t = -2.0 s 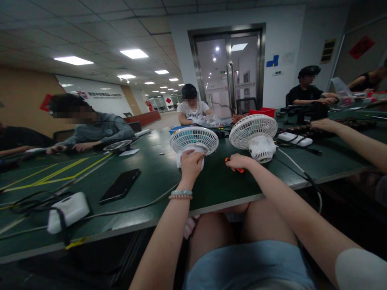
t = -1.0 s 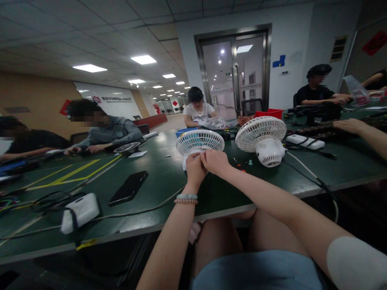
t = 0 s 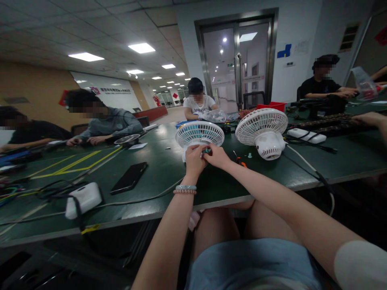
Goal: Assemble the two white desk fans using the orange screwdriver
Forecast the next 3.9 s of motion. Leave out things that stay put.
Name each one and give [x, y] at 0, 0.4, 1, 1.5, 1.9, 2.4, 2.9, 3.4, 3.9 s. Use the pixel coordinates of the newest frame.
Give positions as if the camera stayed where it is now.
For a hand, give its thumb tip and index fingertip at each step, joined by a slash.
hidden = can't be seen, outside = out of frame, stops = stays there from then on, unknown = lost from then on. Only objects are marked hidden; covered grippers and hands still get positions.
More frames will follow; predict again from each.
left hand: [204, 154]/[207, 147] [204, 156]/[206, 147] [196, 155]/[199, 149] unknown

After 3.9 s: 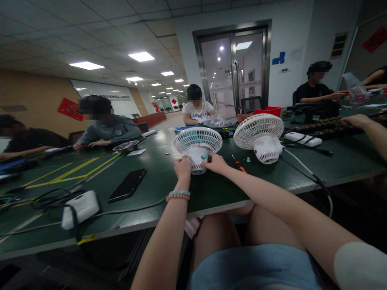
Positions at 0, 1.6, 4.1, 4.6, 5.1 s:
small teal knob: [204, 157] [206, 156] [213, 157] hidden hidden
left hand: [185, 157]/[184, 159] [189, 155]/[184, 158] [196, 153]/[174, 155] [199, 153]/[173, 151] [201, 150]/[176, 145]
right hand: [201, 164]/[206, 157] [202, 164]/[206, 155] [211, 166]/[209, 157] [212, 169]/[207, 158] [207, 167]/[204, 156]

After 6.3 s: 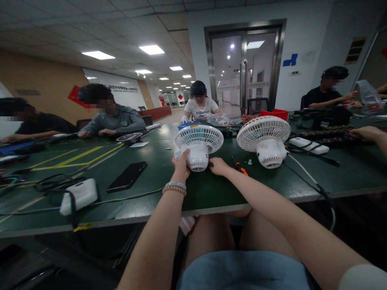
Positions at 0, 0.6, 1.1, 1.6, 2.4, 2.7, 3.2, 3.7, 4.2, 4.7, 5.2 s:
small teal knob: [250, 162] [250, 162] [250, 162] [250, 162] [250, 162] [250, 162] [250, 162] [250, 162] [251, 157] [251, 152] [252, 147]
right hand: [210, 168]/[207, 164] [213, 168]/[209, 166] [218, 166]/[216, 164] [216, 167]/[214, 165] [215, 167]/[214, 165] [216, 162]/[215, 161] [262, 157]/[257, 151] [261, 159]/[277, 139] [264, 160]/[274, 139] [252, 129]/[254, 134] [262, 133]/[265, 141]

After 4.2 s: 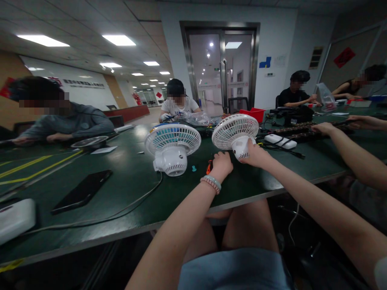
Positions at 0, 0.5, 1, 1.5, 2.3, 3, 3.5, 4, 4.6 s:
small teal knob: [229, 157] [229, 152] [230, 147] [228, 146] [228, 145] [227, 146] [229, 148] stops
left hand: [230, 162]/[226, 156] [228, 160]/[227, 159] [229, 151]/[231, 148] [228, 148]/[230, 144] [228, 148]/[229, 144] [229, 148]/[230, 144] [229, 151]/[230, 149] stops
right hand: [241, 160]/[250, 139] [227, 130]/[230, 135] [237, 134]/[241, 141] [233, 142]/[233, 143] [230, 147]/[230, 144] [231, 146]/[231, 146] [233, 140]/[231, 140] stops

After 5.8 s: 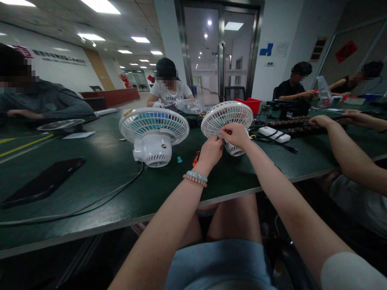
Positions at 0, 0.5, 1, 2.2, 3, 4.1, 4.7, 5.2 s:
left hand: [221, 146]/[224, 142] [221, 146]/[224, 141] [220, 146]/[223, 141] [210, 153]/[213, 154] [209, 154]/[210, 156] [206, 151]/[209, 149] [215, 145]/[218, 144] [216, 146]/[219, 145]
right hand: [222, 133]/[221, 136] [226, 135]/[223, 136] [225, 144]/[224, 143] [222, 144]/[223, 143] stops

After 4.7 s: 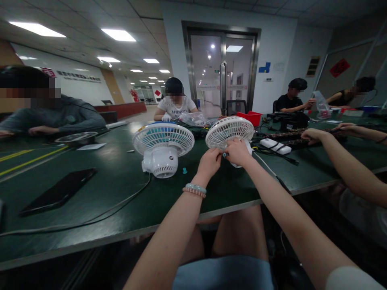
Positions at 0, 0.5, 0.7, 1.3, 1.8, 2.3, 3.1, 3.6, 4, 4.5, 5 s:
orange screwdriver: hidden hidden hidden hidden hidden hidden [203, 168] [203, 161] [198, 156] [201, 156] [201, 155]
left hand: [220, 157]/[223, 156] [221, 158]/[224, 157] [221, 157]/[224, 157] [221, 157]/[225, 157] [222, 156]/[225, 156] [222, 157]/[225, 157] [212, 161]/[208, 154] [203, 164]/[201, 162] [193, 150]/[187, 149] [198, 151]/[191, 152] [199, 151]/[192, 154]

